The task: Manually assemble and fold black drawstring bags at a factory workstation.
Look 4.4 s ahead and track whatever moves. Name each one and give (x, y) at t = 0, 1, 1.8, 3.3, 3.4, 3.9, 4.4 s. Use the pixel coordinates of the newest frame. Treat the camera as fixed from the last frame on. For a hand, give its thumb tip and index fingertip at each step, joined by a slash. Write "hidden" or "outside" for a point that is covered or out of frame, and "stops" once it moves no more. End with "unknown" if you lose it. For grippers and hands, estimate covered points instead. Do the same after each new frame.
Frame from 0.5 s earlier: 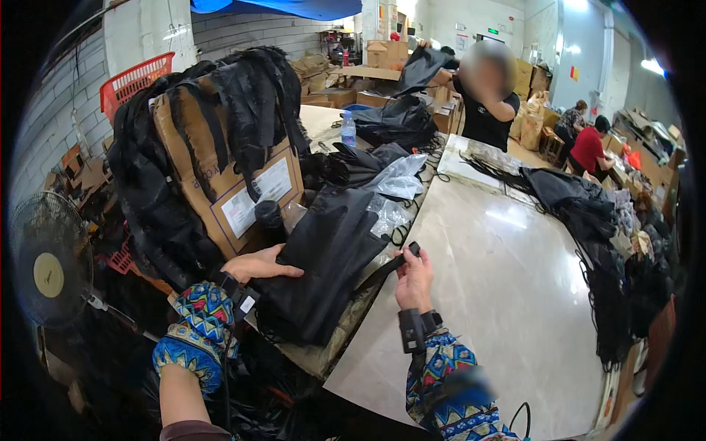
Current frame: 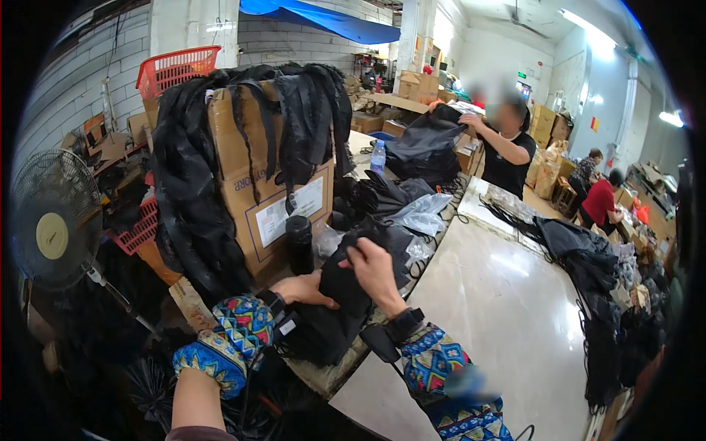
stack of black drawstring bags: (342, 295) (349, 301) (355, 305) (395, 305) (389, 302) (361, 306) (358, 304)
black fabric tie strip: (344, 276) (347, 288) (360, 276) (398, 288) (390, 280) (349, 275) (345, 262)
left hand: (341, 308)/(332, 277) (317, 277)/(317, 275) (335, 242)/(326, 235) (394, 294)/(387, 281) (385, 287)/(384, 286) (341, 275)/(341, 263) (338, 261)/(345, 257)
right hand: (357, 248)/(361, 255) (361, 274)/(363, 277) (363, 271)/(364, 276) (428, 281)/(410, 289) (422, 269)/(401, 278) (356, 268)/(348, 286) (356, 260)/(349, 275)

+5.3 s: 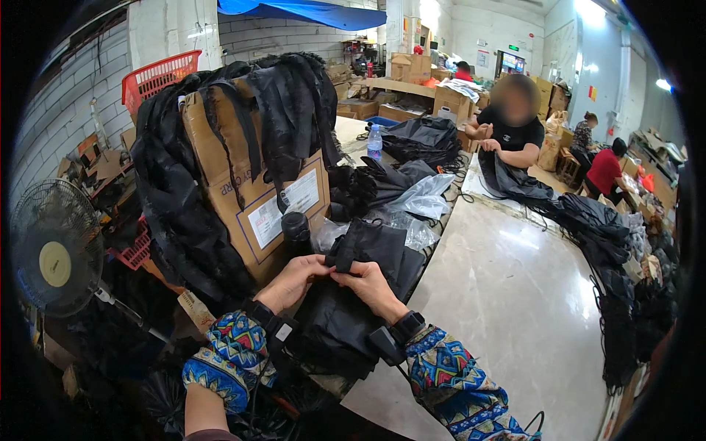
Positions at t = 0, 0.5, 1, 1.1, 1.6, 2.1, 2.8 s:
black fabric tie strip: (340, 262) (344, 304) (344, 302) (342, 300) (366, 280) (366, 280) hidden
left hand: (328, 265)/(332, 265) (289, 272)/(287, 277) (257, 290)/(261, 289) (248, 312)/(251, 306) outside outside (305, 407)/(307, 405)
right hand: (333, 275)/(329, 271) (370, 291)/(372, 288) (360, 299)/(362, 291) (370, 295)/(370, 283) (427, 368)/(421, 349) (407, 418)/(403, 390) outside

